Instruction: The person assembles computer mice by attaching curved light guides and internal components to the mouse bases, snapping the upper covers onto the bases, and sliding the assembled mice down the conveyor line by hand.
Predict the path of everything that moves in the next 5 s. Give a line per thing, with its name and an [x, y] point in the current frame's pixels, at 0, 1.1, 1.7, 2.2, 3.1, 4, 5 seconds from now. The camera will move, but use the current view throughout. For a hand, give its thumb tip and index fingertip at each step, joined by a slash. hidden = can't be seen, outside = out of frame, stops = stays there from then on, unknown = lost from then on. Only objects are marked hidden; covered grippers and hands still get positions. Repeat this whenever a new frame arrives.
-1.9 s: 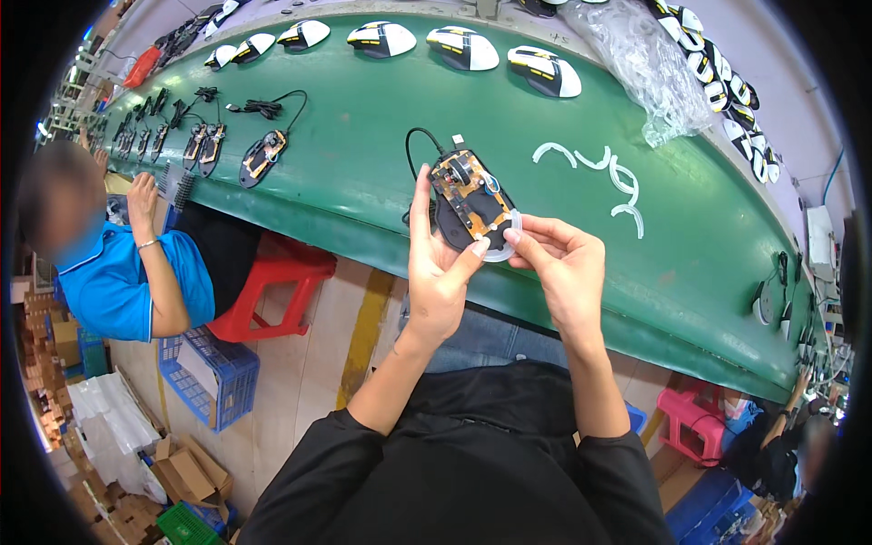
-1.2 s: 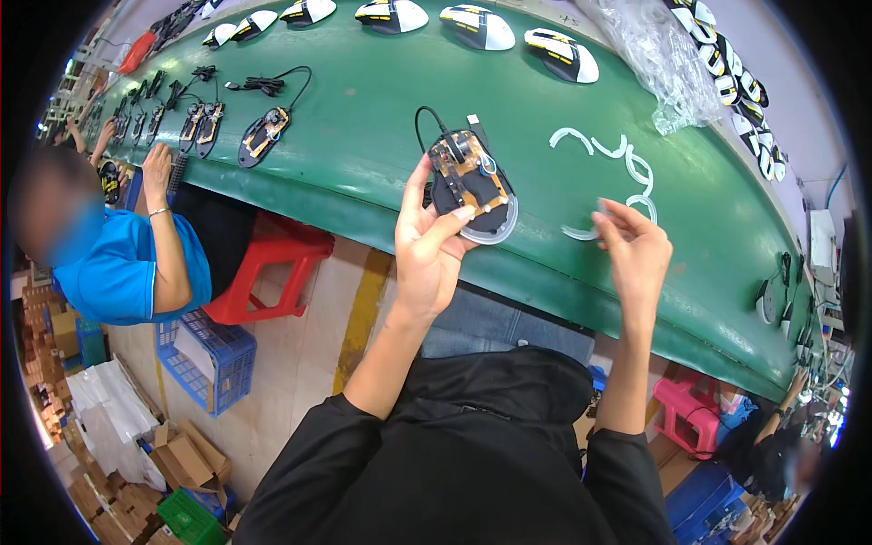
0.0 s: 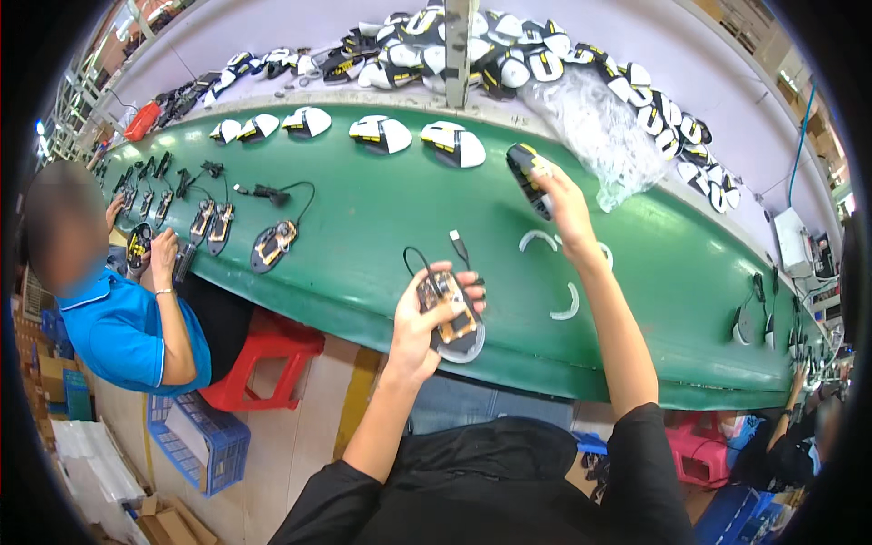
black wired mouse base with circuit board: [448, 312] [451, 332] [466, 322] [657, 216] [687, 321] stops
black wired mouse base with circuit board: [274, 245] [274, 245] [274, 245] [274, 245] [281, 244] [405, 314] [389, 339]
white, black and yellow mouse cover: [533, 180] [468, 297] [467, 325] [659, 188] [678, 323] stops
left hand: [459, 301]/[447, 265] [436, 276]/[460, 235] [417, 307]/[449, 292] [507, 310]/[529, 311] [293, 248]/[267, 227] [421, 291]/[431, 259] [391, 296]/[408, 305]
right hand: [540, 174]/[529, 162] [467, 342]/[501, 274] [475, 365]/[483, 306] [705, 214]/[693, 191] [573, 233]/[581, 206] [453, 304]/[461, 298] [426, 284]/[430, 268]

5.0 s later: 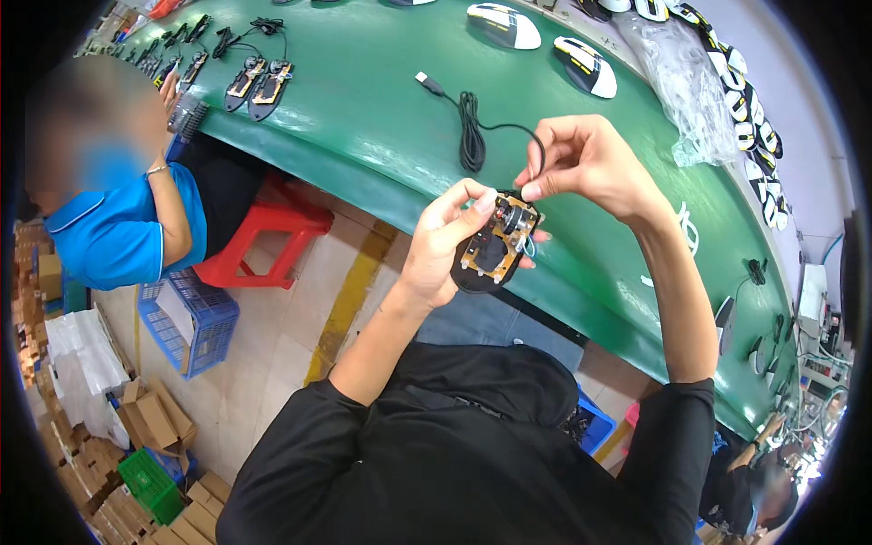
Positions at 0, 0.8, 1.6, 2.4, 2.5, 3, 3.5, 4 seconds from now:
black wired mouse base with circuit board: [495, 243] [513, 224] [519, 215] [500, 182] [512, 182] [504, 179] [500, 172] [512, 179]
curved translucent light guide: [692, 265] [692, 265] hidden [629, 153] [609, 198] [549, 204] [535, 224] [527, 232]
left hand: [488, 193]/[500, 208] [490, 179]/[510, 187] [514, 211]/[501, 158] [461, 173]/[484, 144] [481, 176]/[497, 142] [517, 225]/[450, 137] [509, 223]/[453, 129] [516, 232]/[476, 122]
right hand: [530, 191]/[539, 176] [545, 233]/[556, 224] [659, 230]/[691, 218] [616, 180]/[612, 169] [596, 219]/[589, 208] [536, 228]/[531, 217] [536, 217]/[531, 212] [530, 224]/[533, 229]

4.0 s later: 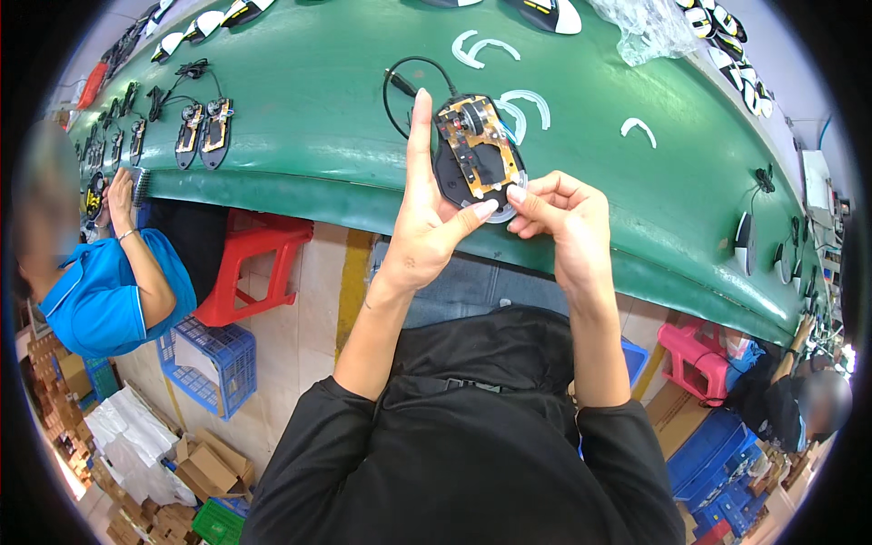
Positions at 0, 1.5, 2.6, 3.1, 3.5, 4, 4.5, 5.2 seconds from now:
black wired mouse base with circuit board: [477, 154] [360, 181] [417, 172] [469, 152] [799, 181] [698, 194] stops
black wired mouse base with circuit board: [215, 134] [215, 134] [215, 134] [215, 134] [215, 134] [215, 134] [246, 122] [339, 159]
white, black and yellow mouse cover: [546, 12] [445, 146] [418, 189] [462, 168] [814, 185] [711, 195] stops
curved translucent light guide: [493, 44] [493, 44] [493, 44] [493, 44] [493, 44] [493, 44] [358, 32] [335, 199]
left hand: [500, 206]/[424, 99] [392, 109]/[453, 97] [386, 174]/[433, 134] [405, 146]/[451, 121] [448, 204]/[466, 190] [255, 162]/[249, 152] [272, 115]/[233, 127] [357, 170]/[331, 119]
right hand: [514, 190]/[519, 193] [440, 186]/[444, 119] [448, 248]/[487, 168] [490, 228]/[503, 163] [796, 213]/[809, 201] [589, 118]/[624, 89] [408, 42]/[410, 24] [437, 179]/[429, 108]

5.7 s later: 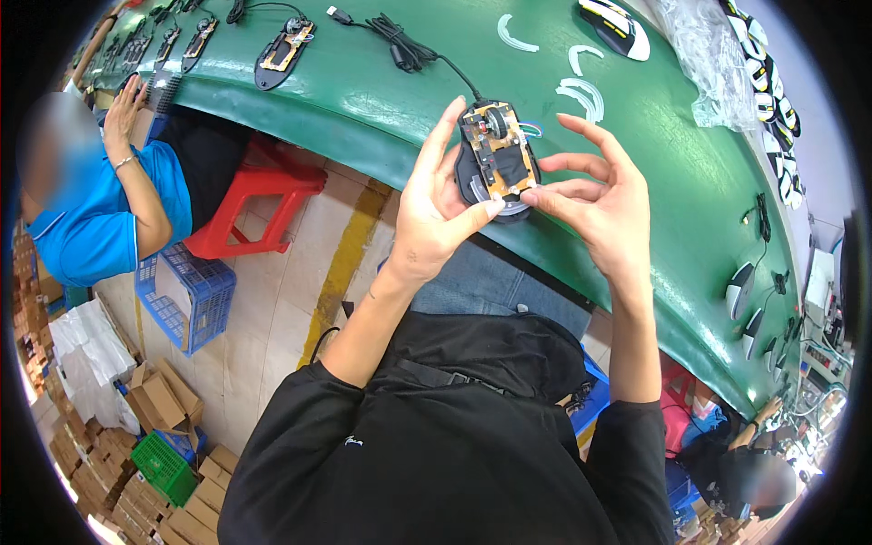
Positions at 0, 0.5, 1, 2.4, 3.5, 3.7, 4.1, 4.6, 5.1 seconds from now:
black wired mouse base with circuit board: [496, 158] [518, 154] [531, 173] [497, 189] [483, 170] [479, 161] [467, 154] [474, 167] [462, 155]
white, black and yellow mouse cover: [614, 27] [614, 27] [614, 27] [614, 27] [614, 27] [614, 27] [614, 27] [614, 27] [653, 61]
curved translucent light guide: [495, 206] [525, 204] [536, 240] [490, 249] [474, 228] [478, 215] [469, 210] [468, 221] [459, 214]
left hand: [510, 207]/[459, 102] [508, 189]/[463, 102] [509, 203]/[506, 126] [467, 135]/[530, 143] [459, 119]/[503, 124] [464, 120]/[492, 115] [510, 149]/[487, 108] [514, 180]/[498, 133] [454, 108]/[494, 87]
right hand: [534, 199]/[556, 126] [561, 194]/[597, 152] [571, 222]/[611, 159] [571, 163]/[569, 155] [527, 173]/[540, 172] [509, 171]/[511, 164] [526, 118]/[528, 81] [501, 108]/[492, 88] [650, 67]/[647, 32]

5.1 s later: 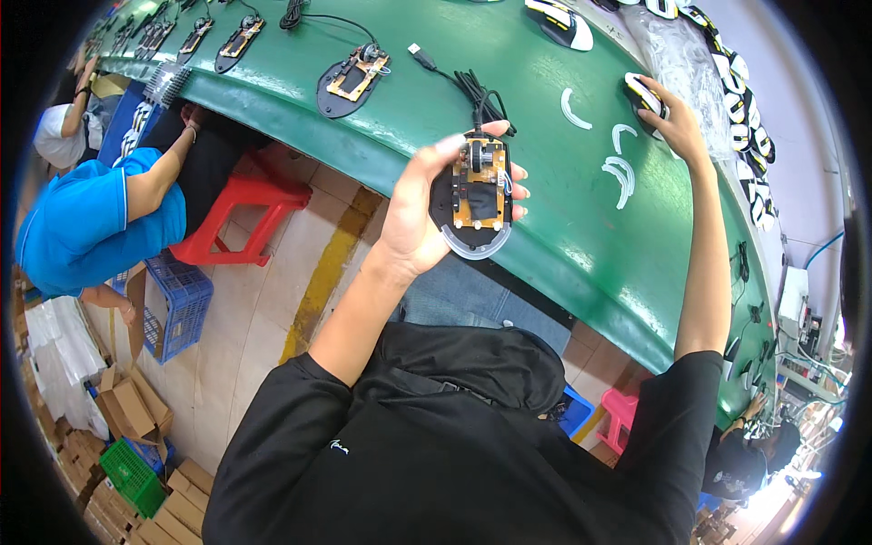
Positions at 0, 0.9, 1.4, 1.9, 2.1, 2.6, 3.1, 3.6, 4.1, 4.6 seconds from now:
black wired mouse base with circuit board: [476, 193] [495, 200] [502, 203] [506, 202] [504, 204] [537, 208] [748, 279] [702, 282] stops
black wired mouse base with circuit board: [352, 80] [352, 80] [352, 80] [352, 80] [352, 80] [352, 80] [377, 93] [453, 122] [472, 159] [472, 170]
white, black and yellow mouse cover: [647, 102] [528, 186] [530, 193] [532, 193] [530, 183] [528, 219] [756, 281] [691, 286] stops
curved translucent light guide: [570, 112] [570, 112] [570, 112] [570, 112] [570, 112] [570, 112] [570, 112] [596, 130] [545, 184] [540, 206]
left hand: [467, 145]/[503, 124] [451, 128]/[516, 133] [480, 141]/[516, 130] [468, 145]/[514, 126] [500, 160]/[514, 131] [471, 203]/[501, 169] [385, 105]/[339, 62] [458, 129]/[453, 96] [474, 166]/[481, 131] [501, 196]/[458, 120]
right hand: [642, 106]/[644, 72] [494, 215]/[525, 164] [499, 228]/[522, 169] [494, 229]/[527, 168] [514, 222]/[546, 167] [509, 263]/[548, 209] [740, 286]/[761, 281] [620, 144]/[632, 140] [555, 194]/[561, 177] [557, 206]/[557, 197]

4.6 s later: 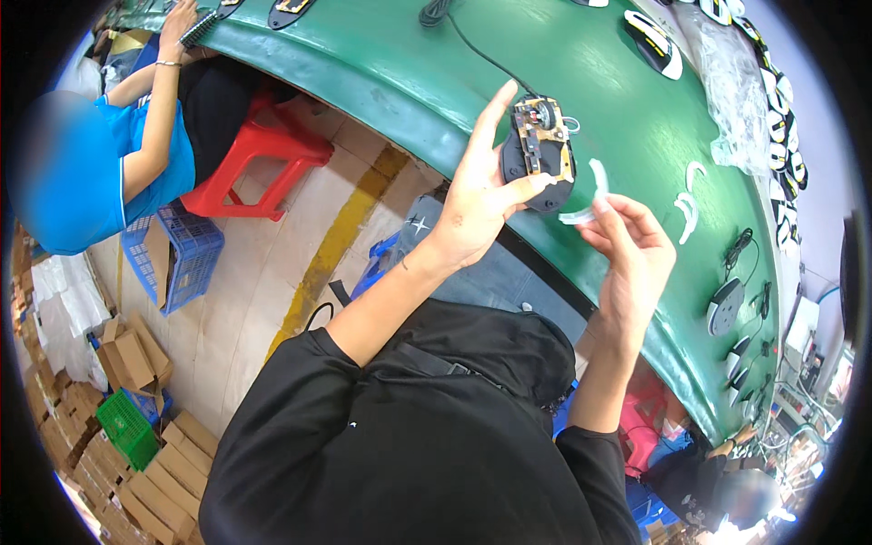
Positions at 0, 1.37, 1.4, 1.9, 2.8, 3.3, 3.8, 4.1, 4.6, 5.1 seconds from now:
black wired mouse base with circuit board: [540, 153] [550, 152] [555, 156] [559, 173] [561, 169] [536, 190] [510, 182] [507, 191] [517, 197] [487, 163]
curved translucent light guide: [595, 202] [570, 182] [576, 187] [585, 237] [574, 227] [535, 241] [495, 228] [490, 236] [500, 241] [475, 210]
left hand: [551, 182]/[513, 94] [573, 203]/[525, 95] [576, 207]/[529, 96] [565, 222]/[540, 110] [559, 212]/[536, 120] [530, 118]/[585, 154] [497, 110]/[549, 143] [501, 123]/[544, 149] [514, 131]/[555, 165] [471, 103]/[521, 121]
right hand: [605, 202]/[604, 192] [597, 201]/[595, 204] [595, 203]/[594, 206] [591, 220]/[586, 206] [581, 215]/[578, 205] [614, 164]/[609, 161] [539, 136]/[543, 134] [543, 142]/[550, 144] [555, 137]/[553, 142] [701, 208]/[717, 196]

